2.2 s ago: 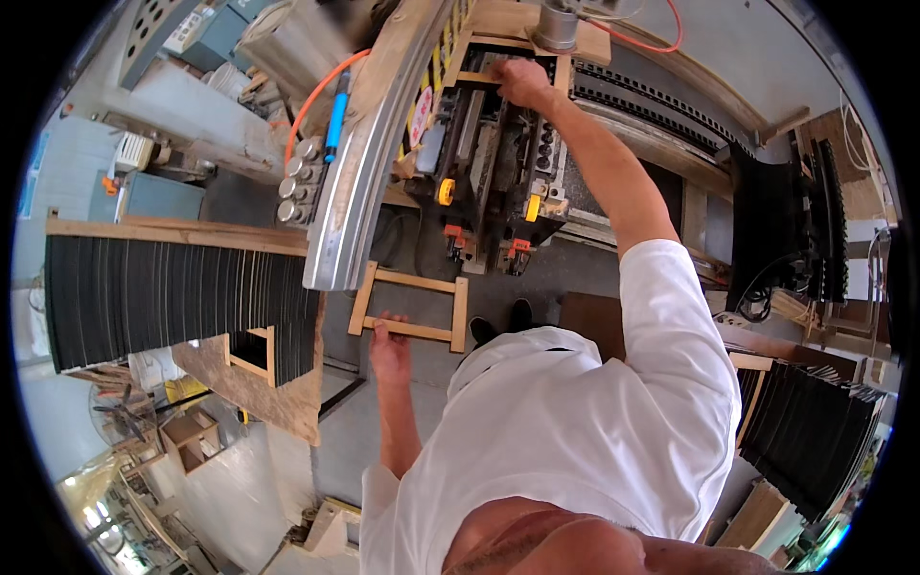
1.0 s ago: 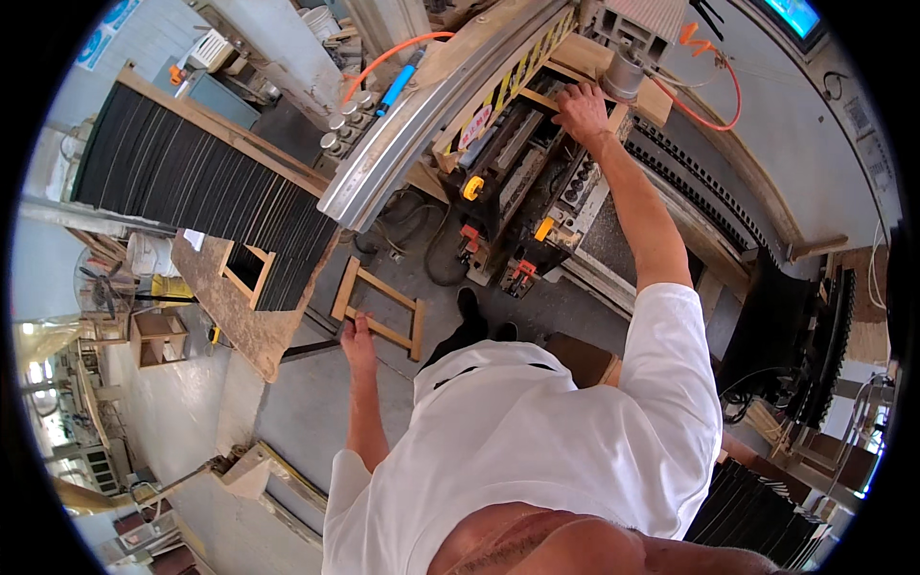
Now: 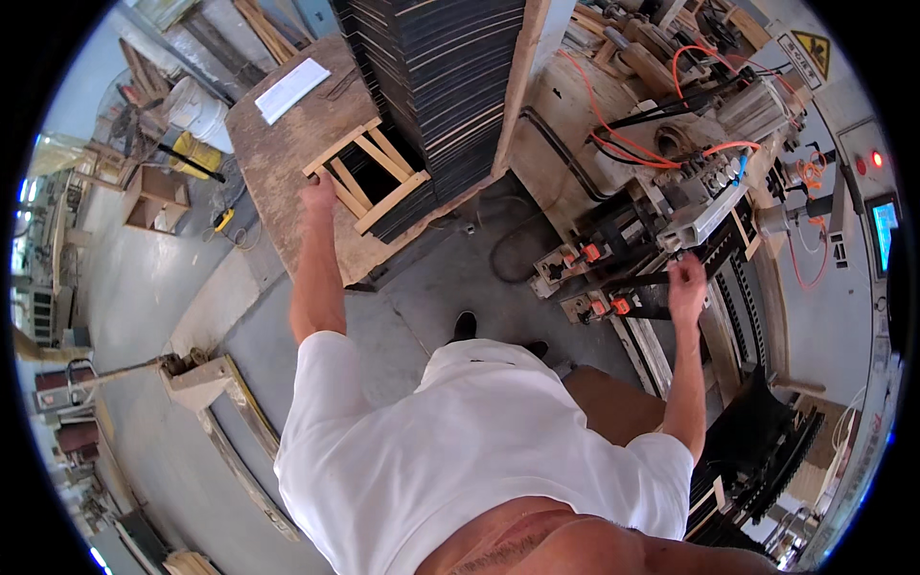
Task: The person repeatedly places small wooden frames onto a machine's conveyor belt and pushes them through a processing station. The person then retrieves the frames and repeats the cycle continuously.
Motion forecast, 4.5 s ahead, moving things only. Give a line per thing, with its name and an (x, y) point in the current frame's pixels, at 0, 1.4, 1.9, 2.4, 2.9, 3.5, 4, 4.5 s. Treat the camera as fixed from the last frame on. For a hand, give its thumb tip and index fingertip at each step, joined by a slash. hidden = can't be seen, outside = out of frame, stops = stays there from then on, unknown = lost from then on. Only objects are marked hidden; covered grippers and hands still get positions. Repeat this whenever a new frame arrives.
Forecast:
small wooden frame: (745, 227) (745, 227) (745, 227) (745, 227) (736, 207) hidden hidden (713, 291)
small wooden frame: (704, 506) (694, 512) (755, 436) (758, 323) (754, 256) (734, 208) (732, 203) (725, 197)
left hand: (326, 169)/(325, 177) (615, 306)/(616, 299) (672, 273)/(670, 270) (713, 226)/(705, 230) (698, 201)/(698, 206) (703, 208)/(707, 209) (702, 195)/(707, 199) (655, 286)/(656, 280)
right hand: (672, 265)/(678, 266) (686, 512)/(691, 513) (727, 457)/(735, 457) (739, 346)/(746, 342) (740, 277)/(744, 272) (720, 225)/(725, 215) (720, 217)/(725, 211) (713, 214)/(717, 208)

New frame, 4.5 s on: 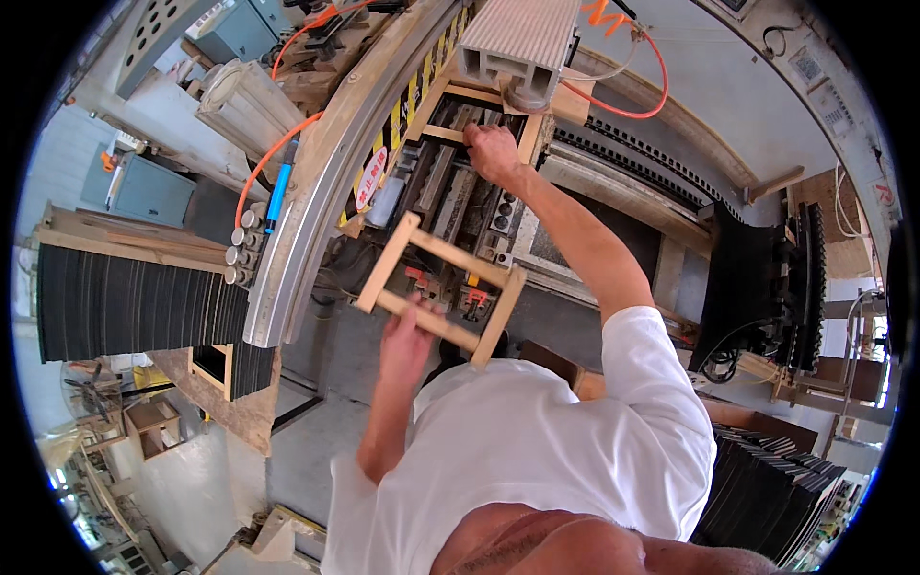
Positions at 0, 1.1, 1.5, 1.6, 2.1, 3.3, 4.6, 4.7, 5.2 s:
small wooden frame: (440, 287) (356, 344) (375, 342) (377, 339) (367, 363) (304, 409) (205, 363) stops
left hand: (410, 309)/(420, 295) (338, 354)/(340, 344) (353, 349)/(356, 343) (353, 344)/(356, 340) (344, 363)/(346, 360) (305, 411)/(308, 404) (208, 362)/(213, 357) (204, 361)/(212, 355) (317, 393)/(318, 395)
right hand: (474, 150)/(473, 140) (475, 147)/(476, 134) (472, 151)/(464, 129) (471, 152)/(463, 129) (472, 145)/(466, 124) (488, 142)/(486, 109) (419, 309)/(425, 299) (416, 316)/(422, 306) (648, 443)/(665, 445)

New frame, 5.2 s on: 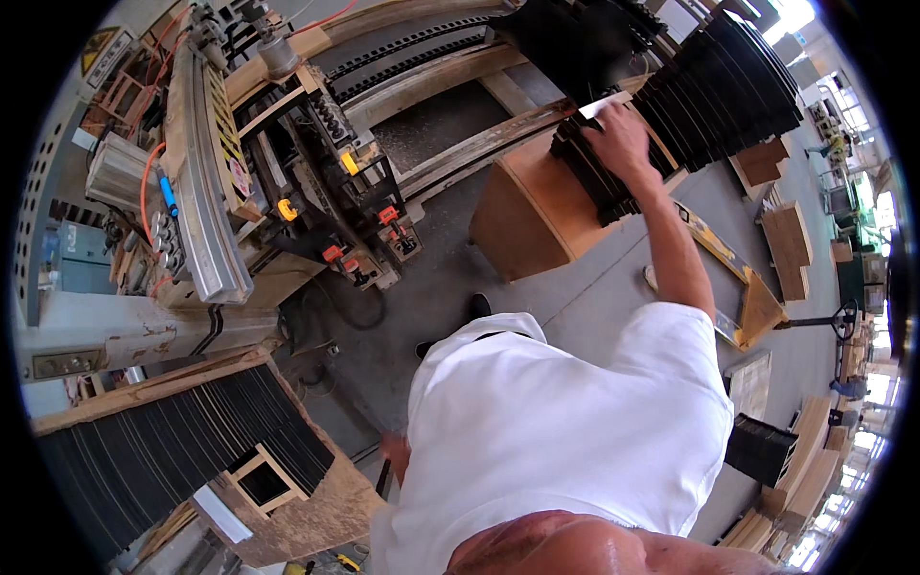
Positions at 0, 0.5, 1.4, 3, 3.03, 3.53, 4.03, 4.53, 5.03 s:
small wooden frame: (273, 98) (273, 98) (282, 123) (318, 236) (320, 242) (326, 292) (349, 307) (349, 322) (337, 397)
small wooden frame: (628, 141) (640, 133) (337, 87) (270, 105) (272, 105) (272, 103) (268, 102) stops
left hand: (374, 426)/(377, 428) (337, 216)/(340, 214) (296, 145)/(298, 143) (342, 285)/(336, 272) (342, 290)/(336, 277) (341, 331)/(336, 322) (364, 336)/(357, 333) (368, 343)/(363, 341) (363, 419)/(354, 417)
right hand: (589, 131)/(602, 120) (633, 139)/(636, 129) (353, 109)/(342, 104) (280, 120)/(273, 118) (281, 121)/(274, 118) (281, 119)/(271, 109) (279, 122)/(267, 111) (280, 121)/(266, 108) (279, 120)/(272, 100)

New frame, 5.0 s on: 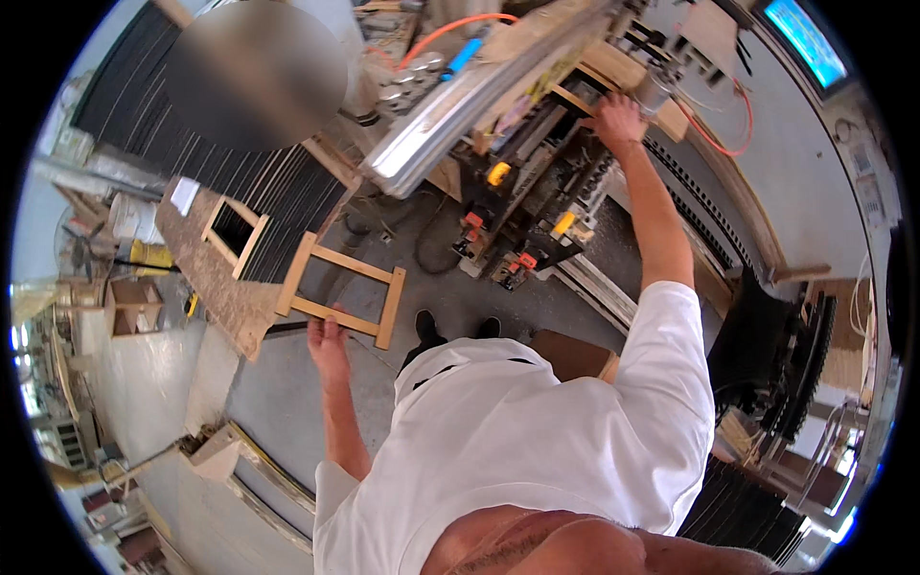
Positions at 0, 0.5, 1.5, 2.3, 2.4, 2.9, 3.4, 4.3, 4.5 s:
small wooden frame: (342, 289) (225, 260) (230, 230) stops
small wooden frame: (601, 98) (608, 114) (608, 114) (608, 114) (608, 114) (608, 114) (589, 127) (558, 182) (542, 211)
small wooden frame: (668, 472) (668, 472) (668, 472) (657, 470) (658, 469) (692, 454) (654, 214) (590, 116) (587, 112)
left hand: (331, 315)/(330, 304) (210, 279)/(214, 272) (271, 240)/(255, 222) (389, 263)/(388, 250) (449, 265)/(449, 251) (586, 132)/(577, 137) (571, 143)/(573, 147) (528, 210)/(532, 195) (503, 244)/(506, 226)
right hand: (588, 122)/(604, 106) (527, 149)/(540, 151) (511, 300)/(520, 301) (638, 476)/(650, 479) (630, 481)/(640, 483) (657, 473)/(669, 472) (639, 261)/(646, 252) (591, 149)/(595, 140) (590, 144)/(591, 134)

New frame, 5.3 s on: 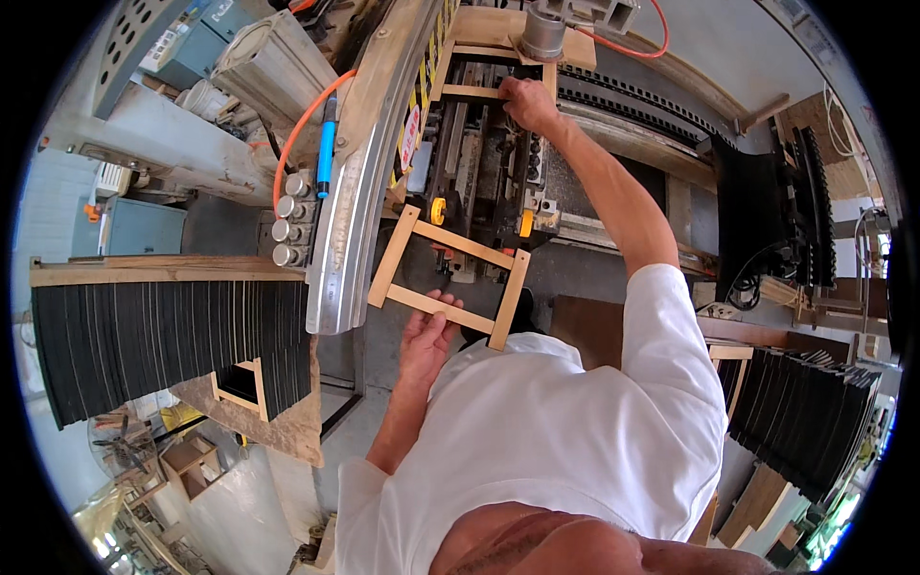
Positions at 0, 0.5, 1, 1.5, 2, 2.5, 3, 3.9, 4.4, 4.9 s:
small wooden frame: (450, 267) (428, 283) (426, 292) (421, 307) (411, 320) (376, 359) (246, 429) (229, 389) (234, 388) (237, 384)
right hand: (509, 105)/(505, 94) (506, 105)/(503, 94) (506, 99)/(494, 89) (503, 99)/(490, 86) (505, 101)/(490, 84) (507, 101)/(501, 81) (479, 100)/(487, 86) (468, 315)/(471, 307) (576, 348)/(583, 340) (696, 399)/(706, 393)

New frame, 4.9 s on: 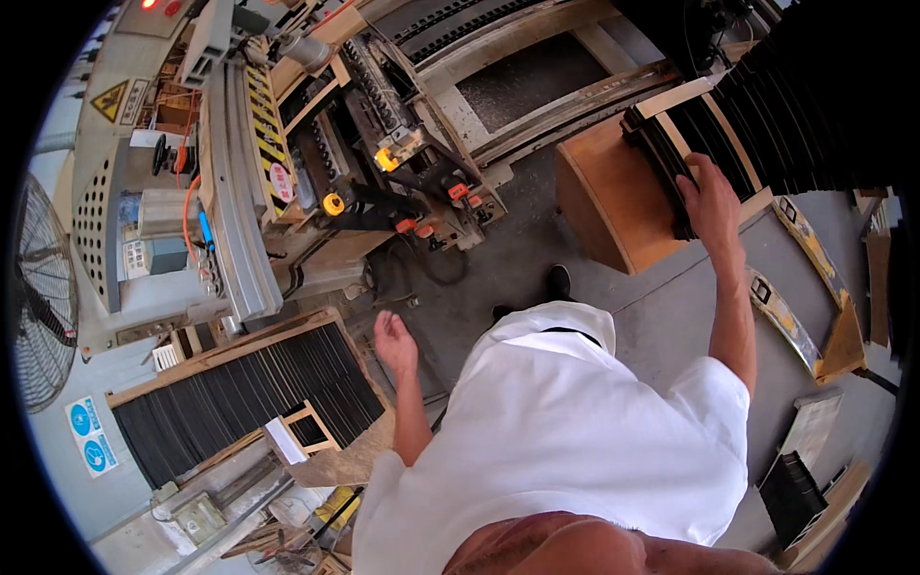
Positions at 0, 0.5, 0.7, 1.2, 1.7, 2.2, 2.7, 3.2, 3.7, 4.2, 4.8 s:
small wooden frame: (309, 95) (309, 95) (309, 95) (327, 107) (327, 125) (347, 159) (364, 209) (364, 242) (391, 274) (411, 277) (395, 302)
small wooden frame: (704, 151) (697, 134) (660, 101) (438, 69) (340, 115) (326, 98) (318, 101) (318, 92) (317, 92) stops
left hand: (391, 318)/(382, 312) (337, 158)/(344, 158) (313, 119)/(328, 126) (335, 129)/(347, 127) (352, 151)/(351, 141) (366, 191)/(363, 183) (391, 250)/(385, 239) (390, 279)/(385, 266) (402, 299)/(402, 290) (423, 300)/(422, 293) (411, 322)/(411, 315)
right hand: (686, 176)/(693, 161) (702, 164)/(704, 150) (659, 146)/(658, 127) (440, 104)/(427, 95) (355, 137)/(344, 129) (342, 113)/(329, 111) (333, 108)/(323, 109) (333, 103)/(323, 101) (330, 102)/(317, 99) stops

